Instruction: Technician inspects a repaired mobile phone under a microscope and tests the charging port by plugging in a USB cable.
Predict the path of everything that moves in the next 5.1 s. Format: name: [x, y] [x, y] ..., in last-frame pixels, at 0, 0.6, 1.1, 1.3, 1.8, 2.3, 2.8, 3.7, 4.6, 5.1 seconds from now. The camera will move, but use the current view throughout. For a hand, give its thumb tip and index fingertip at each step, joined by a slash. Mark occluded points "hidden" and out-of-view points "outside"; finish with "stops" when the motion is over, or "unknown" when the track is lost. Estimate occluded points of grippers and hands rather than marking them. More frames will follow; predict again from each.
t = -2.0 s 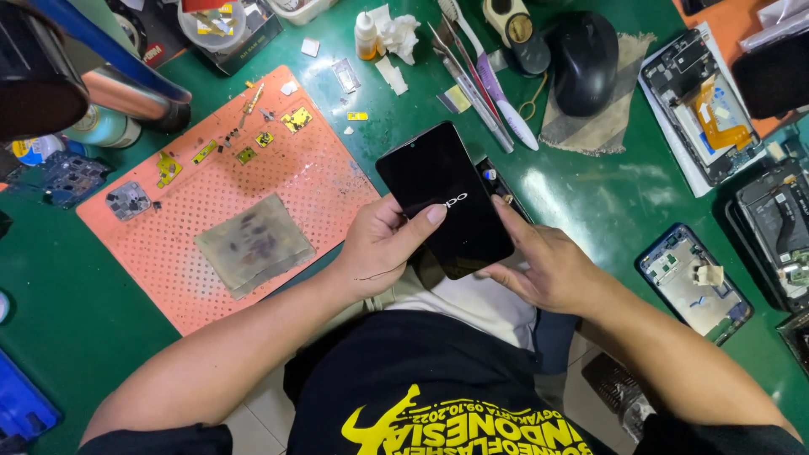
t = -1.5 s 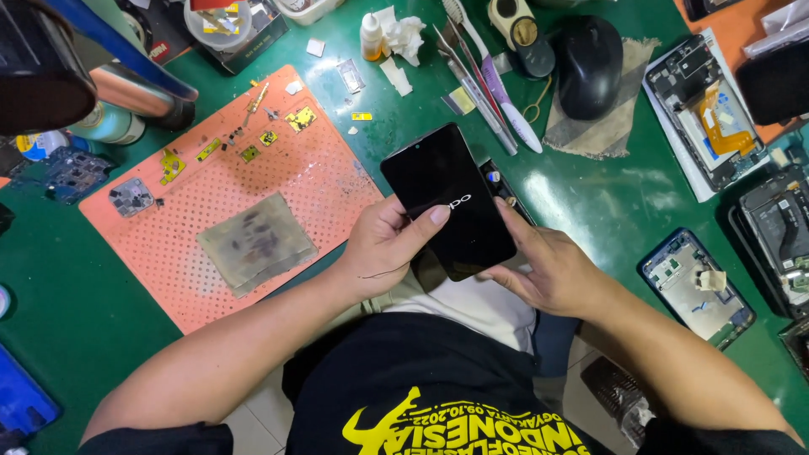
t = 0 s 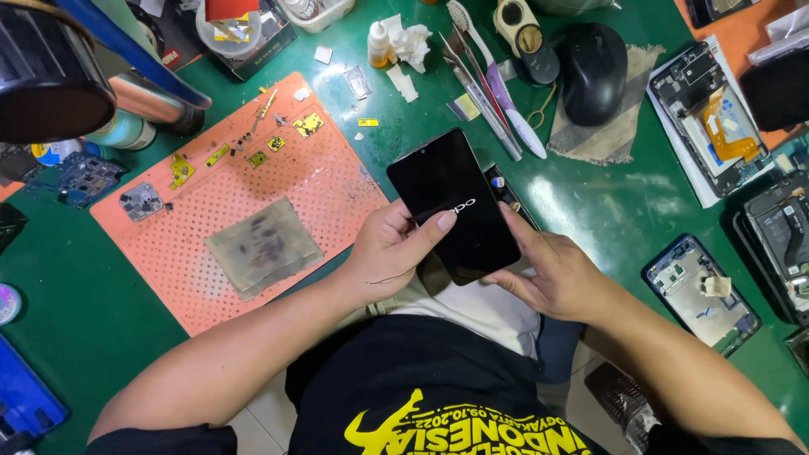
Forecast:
right hand: [487, 271]/[497, 202] [494, 277]/[505, 205] [569, 216]/[532, 189] [569, 211]/[531, 190] [559, 210]/[530, 194] [547, 215]/[528, 218] [561, 220]/[544, 223] [562, 229]/[565, 227] [530, 249]/[517, 217] [501, 273]/[508, 206]

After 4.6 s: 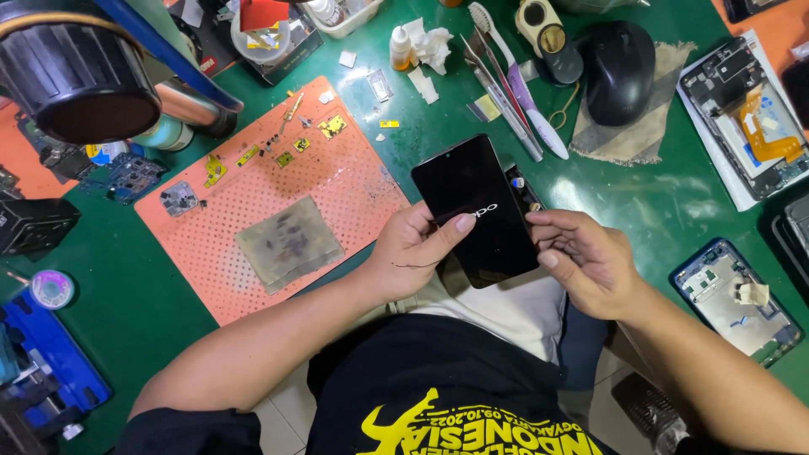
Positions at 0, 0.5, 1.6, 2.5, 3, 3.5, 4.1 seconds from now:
right hand: [548, 250]/[536, 217] [519, 274]/[526, 206] [515, 273]/[522, 211] [517, 269]/[523, 207] [514, 267]/[521, 206] [516, 269]/[522, 208] [518, 274]/[526, 210]

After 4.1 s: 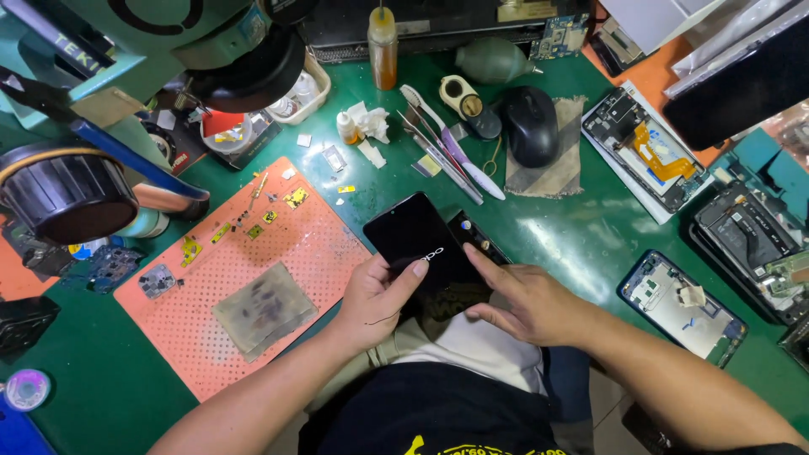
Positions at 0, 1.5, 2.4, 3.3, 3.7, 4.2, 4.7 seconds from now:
black OPPO smartphone: [426, 257] [434, 195] [427, 202] stops
left hand: [420, 262]/[429, 254] [429, 199]/[438, 200] [421, 205]/[430, 212] [424, 204]/[431, 213] [425, 201]/[433, 210] [425, 202]/[429, 215] [425, 203]/[431, 218]
right hand: [475, 306]/[468, 248] [483, 254]/[488, 194] [476, 260]/[477, 199] stops

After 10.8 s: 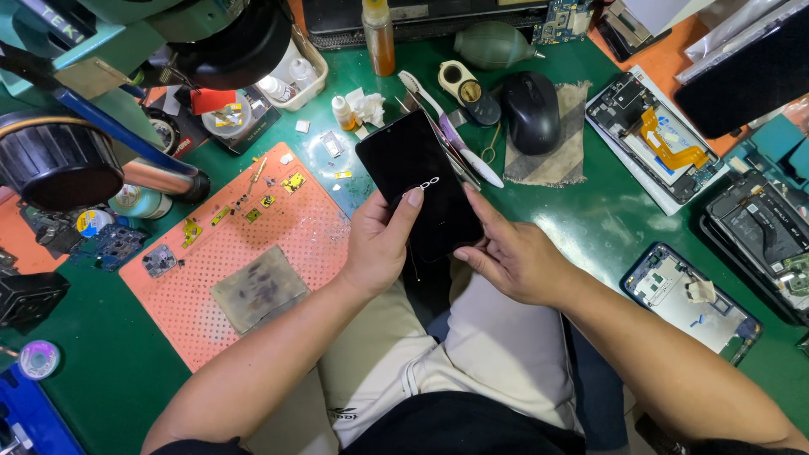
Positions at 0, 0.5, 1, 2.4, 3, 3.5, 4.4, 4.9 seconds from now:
right hand: [464, 253]/[466, 189] [463, 253]/[466, 189] [463, 253]/[465, 189] [464, 254]/[465, 188] [462, 253]/[464, 189] [463, 252]/[465, 188] [563, 425]/[583, 439] [569, 407]/[594, 422]

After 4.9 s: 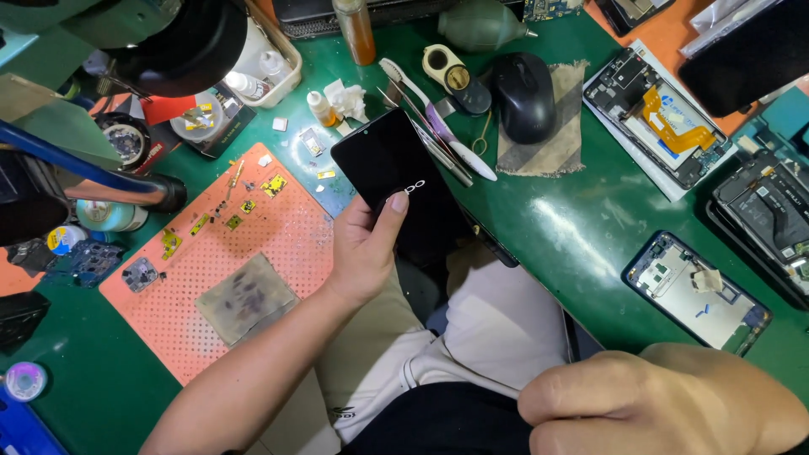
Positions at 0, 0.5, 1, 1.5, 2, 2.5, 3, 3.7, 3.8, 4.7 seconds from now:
right hand: [564, 439]/[593, 451] outside [450, 253]/[461, 176] [445, 252]/[453, 186] [447, 248]/[453, 184] [449, 246]/[456, 181] [446, 252]/[454, 184] [447, 254]/[452, 183] [447, 254]/[452, 183] [440, 265]/[437, 210]

